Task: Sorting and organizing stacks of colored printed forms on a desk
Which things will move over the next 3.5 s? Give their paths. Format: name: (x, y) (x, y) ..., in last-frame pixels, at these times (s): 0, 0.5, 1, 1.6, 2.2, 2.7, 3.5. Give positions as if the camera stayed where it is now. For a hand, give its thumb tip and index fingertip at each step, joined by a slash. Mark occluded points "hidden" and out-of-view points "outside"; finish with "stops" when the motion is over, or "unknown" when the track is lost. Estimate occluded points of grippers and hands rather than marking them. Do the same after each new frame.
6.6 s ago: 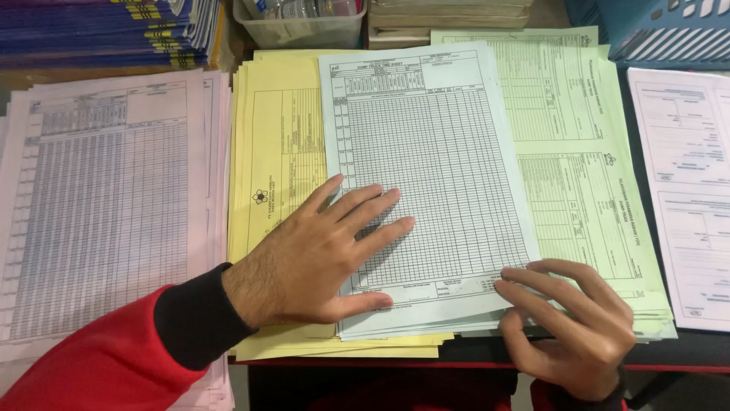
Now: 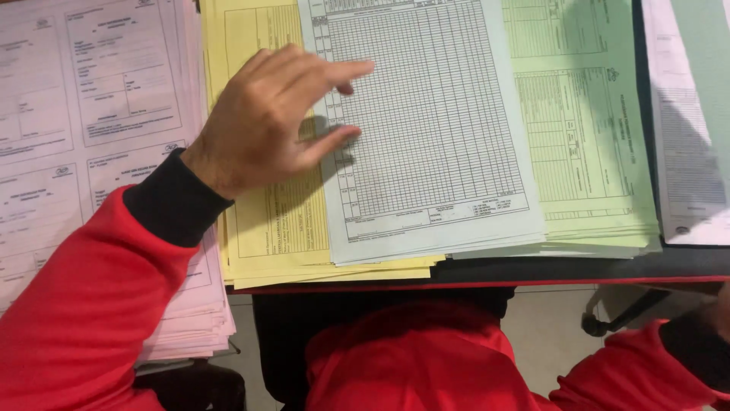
light blue grid form: hidden (492, 159) (418, 105) (424, 116) (436, 103) (428, 96) (415, 100)
left hand: (362, 129)/(361, 69) (367, 130)/(348, 35) (348, 138)/(363, 154) (390, 253)/(404, 209) (375, 205)/(376, 107) (370, 206)/(367, 120) (369, 203)/(351, 125)

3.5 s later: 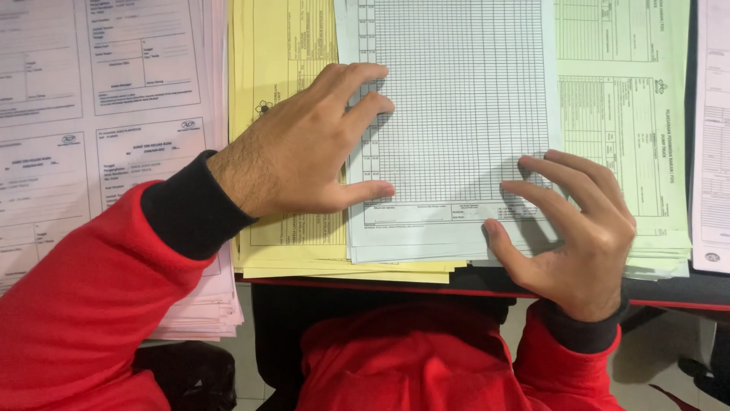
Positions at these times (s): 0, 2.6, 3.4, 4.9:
light blue grid form: (451, 91) (446, 105) stops
pink table form: (714, 126) outside outside outside
left hand: (393, 197)/(384, 111) (392, 215)/(418, 114) (393, 217)/(421, 119) (88, 301)/(18, 279)
right hand: (489, 208)/(507, 190) outside outside unknown

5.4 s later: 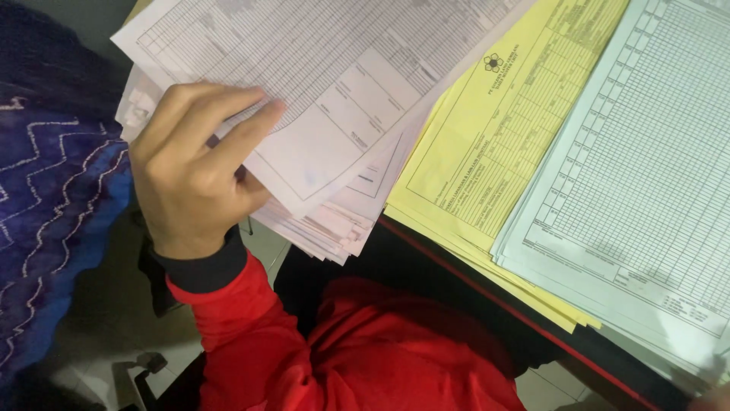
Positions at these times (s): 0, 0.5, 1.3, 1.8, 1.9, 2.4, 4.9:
pink table form: (314, 63) (284, 77) (276, 67) (285, 67) (287, 69) (284, 77) hidden
stack of pink forms: (331, 200) (331, 200) (281, 92) (289, 91) (290, 90) (285, 98) hidden
left hand: (290, 126)/(279, 105) (276, 187)/(296, 140) (71, 102)/(111, 91) (84, 115)/(138, 96) (87, 125)/(140, 93) (263, 222)/(252, 127) unknown

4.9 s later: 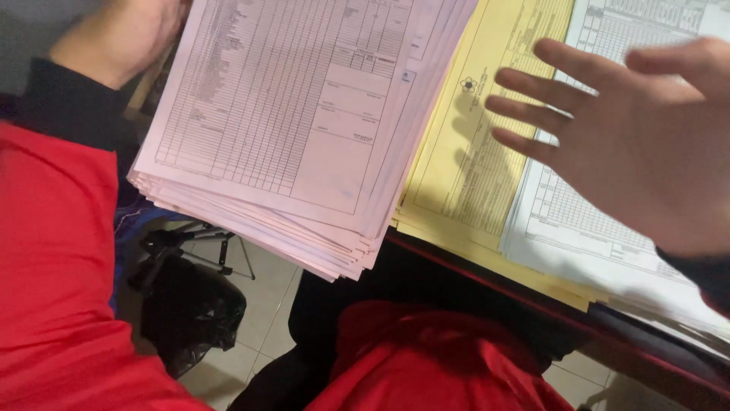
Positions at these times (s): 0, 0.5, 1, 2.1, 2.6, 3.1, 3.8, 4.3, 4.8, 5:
pink table form: hidden (284, 80) (284, 105) (284, 105) (284, 105) (284, 105) (248, 96) (237, 94) (221, 89) (206, 101)
stack of pink forms: hidden (283, 99) (282, 119) (282, 119) (282, 119) (280, 135) (295, 128) (296, 126) (288, 122) (292, 122)
right hand: (632, 62)/(537, 44) outside (363, 55)/outside (353, 101)/(325, 58) unknown

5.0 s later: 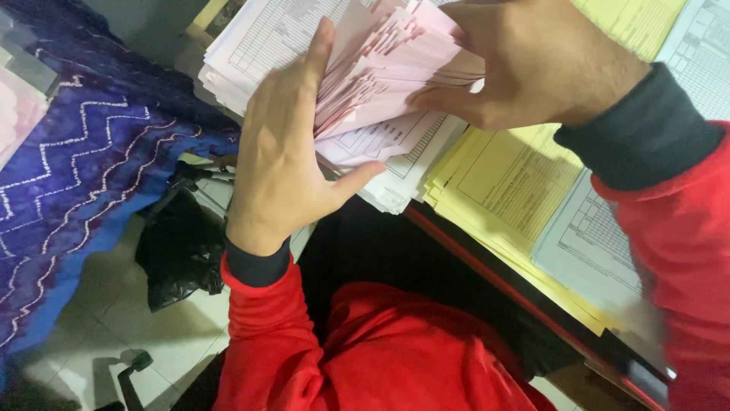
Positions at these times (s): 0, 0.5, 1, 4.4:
stack of pink forms: (376, 66) (374, 66) (375, 67) (652, 6)
left hand: (388, 163)/(320, 42) (361, 119)/(362, 130) (356, 122)/(355, 130) (680, 152)/outside
right hand: (418, 95)/(411, 26) (417, 96)/(434, 46) (412, 103)/(461, 61) outside

